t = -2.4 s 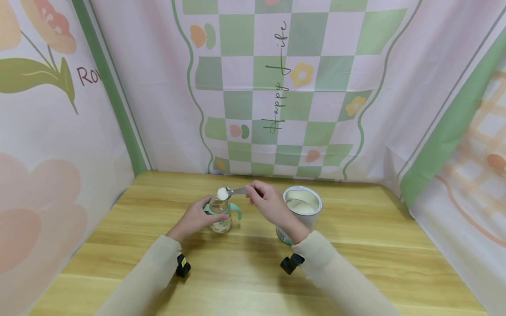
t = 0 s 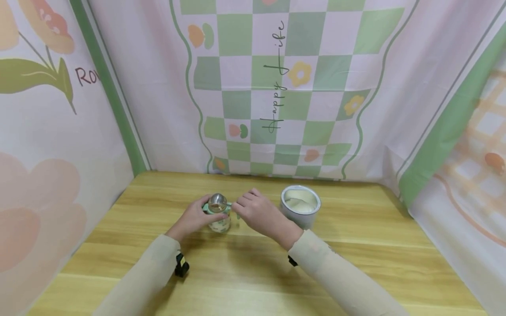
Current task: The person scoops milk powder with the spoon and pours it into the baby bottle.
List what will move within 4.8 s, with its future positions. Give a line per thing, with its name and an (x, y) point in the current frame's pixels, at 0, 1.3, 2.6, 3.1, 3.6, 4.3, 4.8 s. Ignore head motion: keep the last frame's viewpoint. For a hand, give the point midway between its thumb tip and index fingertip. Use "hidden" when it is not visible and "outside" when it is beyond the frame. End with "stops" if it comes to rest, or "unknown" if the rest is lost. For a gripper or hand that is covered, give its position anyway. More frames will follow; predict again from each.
metal measuring spoon: (225, 203) (231, 194) (281, 190) (301, 190) (307, 196) (307, 200) (308, 203)
left hand: (234, 205) (234, 206) (233, 205) (235, 206) (236, 198) (271, 187) (297, 200)
right hand: (246, 209) (253, 199) (307, 190) (327, 191) (329, 195) (329, 199) (327, 199)

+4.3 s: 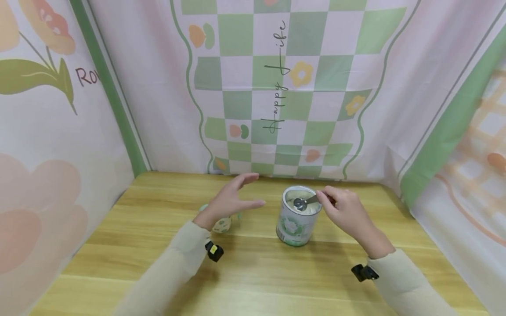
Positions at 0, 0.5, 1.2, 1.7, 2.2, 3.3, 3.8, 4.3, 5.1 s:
left hand: (272, 188) (299, 200) (313, 205) (313, 206) (312, 205) (312, 205) (313, 206) (307, 203) (278, 197)
right hand: (331, 200) (329, 199) (327, 202) (322, 201) (327, 200) (325, 191) (324, 191) (328, 191) (331, 193)

